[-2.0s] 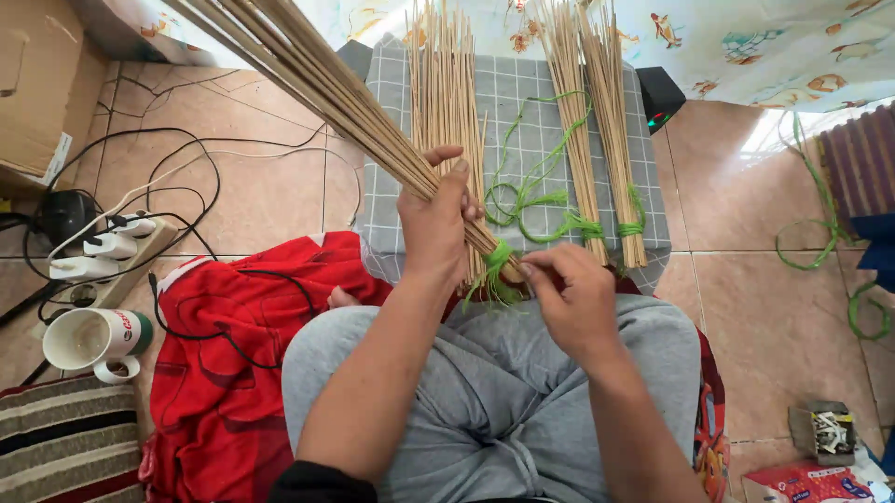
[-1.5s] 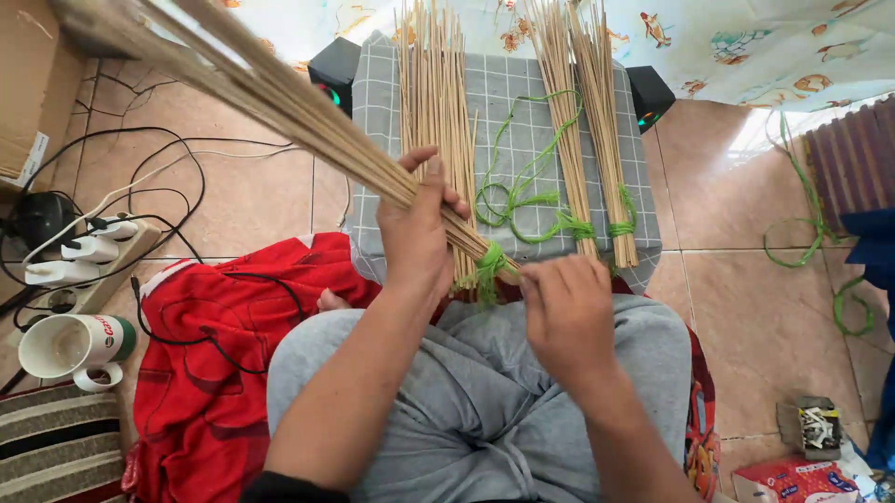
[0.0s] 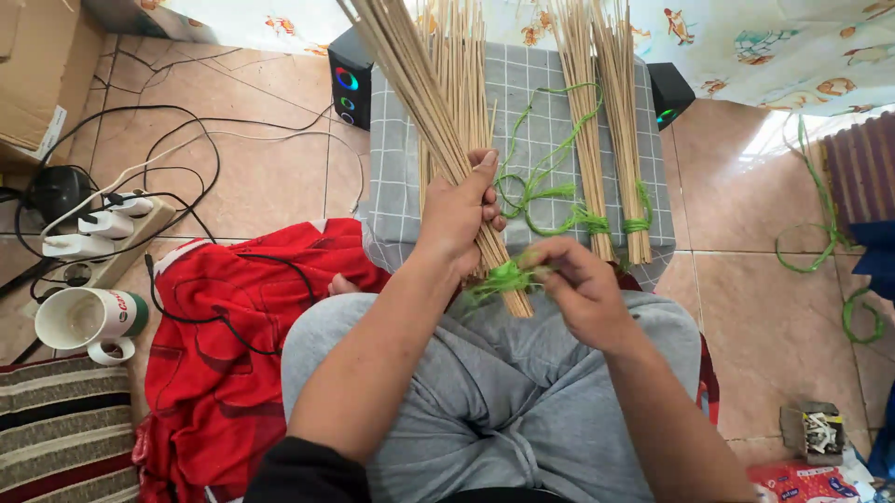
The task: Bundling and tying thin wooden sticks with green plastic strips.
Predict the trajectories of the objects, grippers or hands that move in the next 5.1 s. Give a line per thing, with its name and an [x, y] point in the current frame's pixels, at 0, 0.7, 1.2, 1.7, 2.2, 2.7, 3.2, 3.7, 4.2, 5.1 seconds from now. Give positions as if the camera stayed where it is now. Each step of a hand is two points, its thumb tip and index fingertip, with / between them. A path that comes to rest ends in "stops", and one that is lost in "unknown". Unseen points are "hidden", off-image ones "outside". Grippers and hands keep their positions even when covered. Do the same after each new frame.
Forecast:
bundle of thin wooden sticks: [436, 129] [445, 131] [432, 128] [394, 117] [392, 116] [263, 121] [250, 127] [256, 130] [295, 124] [402, 110]
green plastic strip: [503, 278] [511, 274] [521, 276] [542, 283] [514, 254] [504, 222] [535, 217] [558, 207] [525, 188] [578, 135]
left hand: [488, 157]/[491, 158] [496, 151]/[496, 164] [486, 146]/[487, 151] [454, 136]/[454, 135] [461, 131]/[461, 115] [366, 116]/[366, 110] [353, 115]/[354, 116] [354, 115]/[354, 113] [394, 121]/[394, 125] [476, 147]/[468, 150]
right hand: [538, 270]/[530, 262] [540, 270]/[540, 268] [529, 313]/[528, 277] [553, 342]/[572, 331] [559, 250]/[538, 198] [543, 278]/[531, 268] [628, 305]/[600, 297] [781, 234]/[787, 206] [478, 248]/[513, 156] [499, 260]/[520, 207]

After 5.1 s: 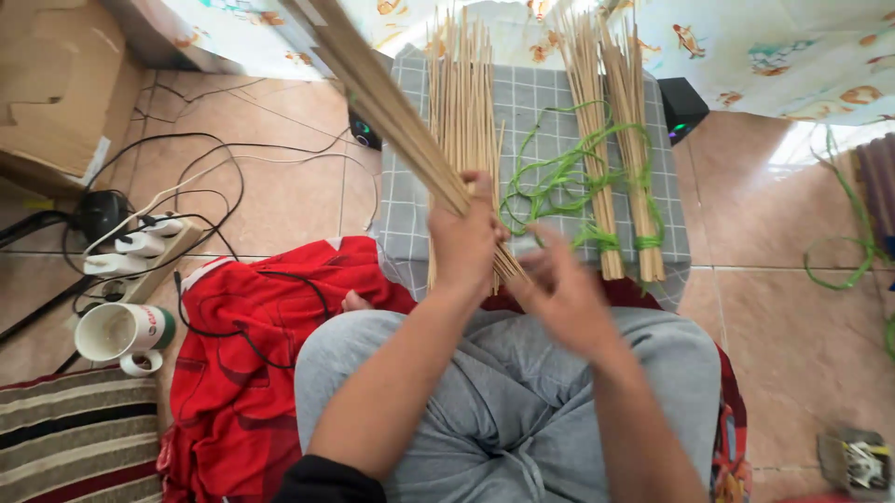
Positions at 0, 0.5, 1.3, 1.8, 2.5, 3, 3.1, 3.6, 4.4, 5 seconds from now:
bundle of thin wooden sticks: [413, 140] [458, 140] [445, 155] hidden hidden hidden hidden hidden hidden hidden
bundle of thin wooden sticks: [632, 144] [632, 144] [632, 144] [632, 144] [645, 143] [650, 146] [657, 147] [702, 137] [622, 138] [481, 148]
green plastic strip: [649, 239] [649, 239] [649, 239] [649, 239] [661, 237] [661, 239] [667, 240] [709, 244] [690, 279] [526, 283]
left hand: [481, 174]/[476, 176] [483, 193]/[443, 163] [434, 182]/[418, 168] [452, 170]/[423, 147] [467, 178]/[444, 157] [423, 165]/[408, 164] [419, 168]/[407, 165] [413, 170]/[409, 171] [550, 170]/[522, 154] [518, 156]/[528, 144]
right hand: [506, 282]/[528, 229] [552, 256]/[570, 218] [599, 242]/[598, 221] [713, 235]/[724, 216] [654, 247]/[674, 224] [682, 237]/[678, 210] [689, 239]/[690, 210] [702, 240]/[725, 213] [677, 283]/[702, 238] [588, 252]/[559, 235]

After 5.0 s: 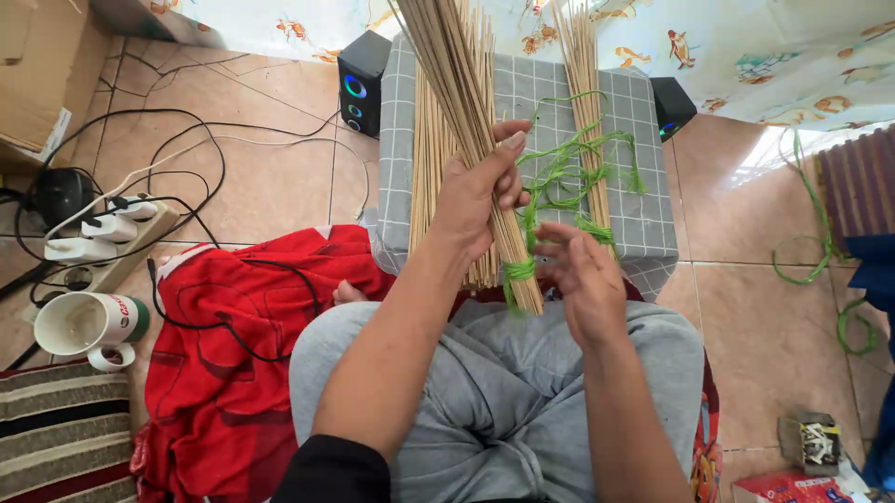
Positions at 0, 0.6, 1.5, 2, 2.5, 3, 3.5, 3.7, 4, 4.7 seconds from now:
bundle of thin wooden sticks: [473, 133] [480, 146] [426, 132] [459, 137] [464, 142] [467, 145] [451, 140] [440, 135] [368, 127] [285, 118]
green plastic strip: [519, 270] [535, 268] [501, 239] [516, 260] [511, 261] [529, 276] [512, 263] [512, 255] [527, 241] [586, 243]
left hand: [518, 139]/[525, 128] [527, 156]/[537, 123] [472, 120]/[469, 115] [504, 133]/[503, 138] [504, 138]/[502, 145] [505, 139]/[504, 147] [487, 124]/[493, 126] [475, 122]/[474, 124] [412, 118]/[410, 115] [366, 111]/[358, 95]
right hand: [578, 239]/[548, 223] [558, 273]/[536, 236] [521, 283]/[518, 272] [542, 251]/[539, 252] [527, 257]/[522, 257] [553, 276]/[556, 264] [539, 259]/[540, 206] [529, 251]/[529, 253] [581, 282]/[568, 278] [784, 281]/[765, 280]

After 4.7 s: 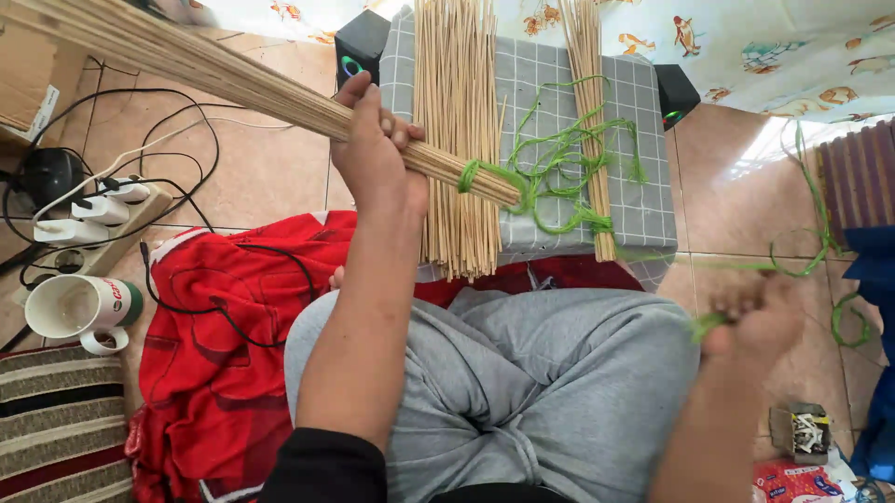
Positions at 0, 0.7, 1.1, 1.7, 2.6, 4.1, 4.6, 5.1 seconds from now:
bundle of thin wooden sticks: [287, 101] [341, 103] [283, 98] [503, 120] [485, 126] hidden hidden hidden
green plastic strip: [587, 235] [504, 193] [574, 177] [609, 166] [609, 166] [602, 138] [594, 172] [588, 188]
left hand: [369, 94]/[361, 78] [427, 112]/[421, 99] [364, 88]/[357, 76] [546, 174]/[540, 161] [473, 159]/[464, 121] [515, 182]/[498, 135] [512, 186]/[495, 136] [512, 190]/[496, 140]
right hand: [786, 273]/[767, 272] [479, 229]/[499, 159] [580, 176]/[575, 169] [496, 274]/[505, 225] [490, 234]/[512, 196] [619, 130]/[620, 103] [589, 131]/[592, 116] [630, 214]/[625, 168]

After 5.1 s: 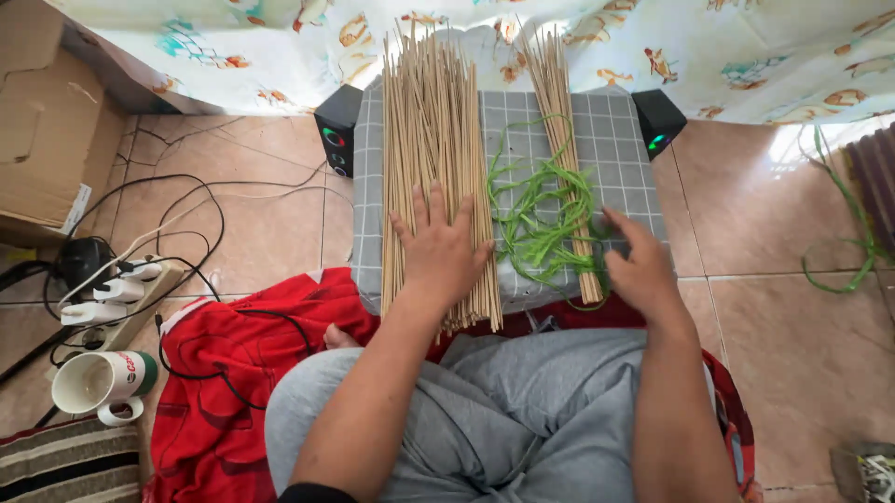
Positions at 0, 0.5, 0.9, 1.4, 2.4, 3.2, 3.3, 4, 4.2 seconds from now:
green plastic strip: [573, 231] [572, 193] [550, 186] [572, 193] [557, 179] stops
green plastic strip: [582, 263] [582, 263] [582, 263] [582, 263] [582, 263] [591, 266] [592, 267] [612, 276] [610, 275]
right hand: [614, 257]/[604, 210] [590, 217]/[596, 202] [528, 224]/[527, 210] [603, 203]/[610, 191] [586, 235]/[574, 225] [576, 249]/[594, 220] [583, 244]/[599, 213] [593, 247]/[597, 233] [595, 247]/[611, 228]

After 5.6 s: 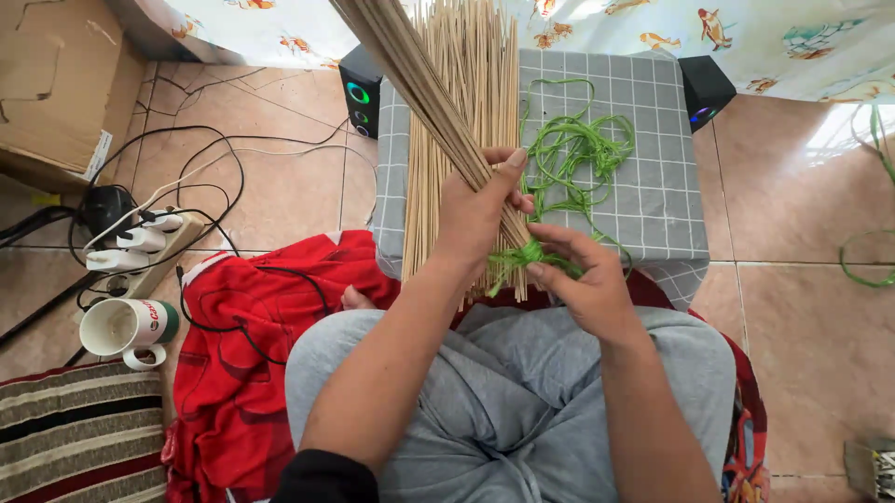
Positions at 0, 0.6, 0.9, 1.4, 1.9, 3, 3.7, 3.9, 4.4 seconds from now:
bundle of thin wooden sticks: [445, 126] [422, 131] [427, 137] [418, 138] [399, 130] [392, 139] [425, 144] [430, 144] [448, 141]
green plastic strip: [524, 256] [513, 257] [511, 261] [510, 257] [510, 252] [506, 248] [499, 265] [500, 267] [505, 274]
left hand: [520, 160]/[519, 158] [481, 141]/[489, 142] [486, 140]/[496, 143] [481, 140]/[491, 138] [472, 141]/[477, 141] [457, 147]/[465, 156] [475, 147]/[484, 159] [477, 150]/[489, 162] [494, 149]/[500, 164]
right hand: [530, 268]/[534, 224] [504, 257]/[497, 259] [488, 265]/[488, 272] [537, 260]/[534, 245] [520, 266]/[523, 268] [520, 263]/[520, 263] [529, 258]/[514, 257] [523, 264]/[515, 269] [521, 294]/[560, 309]

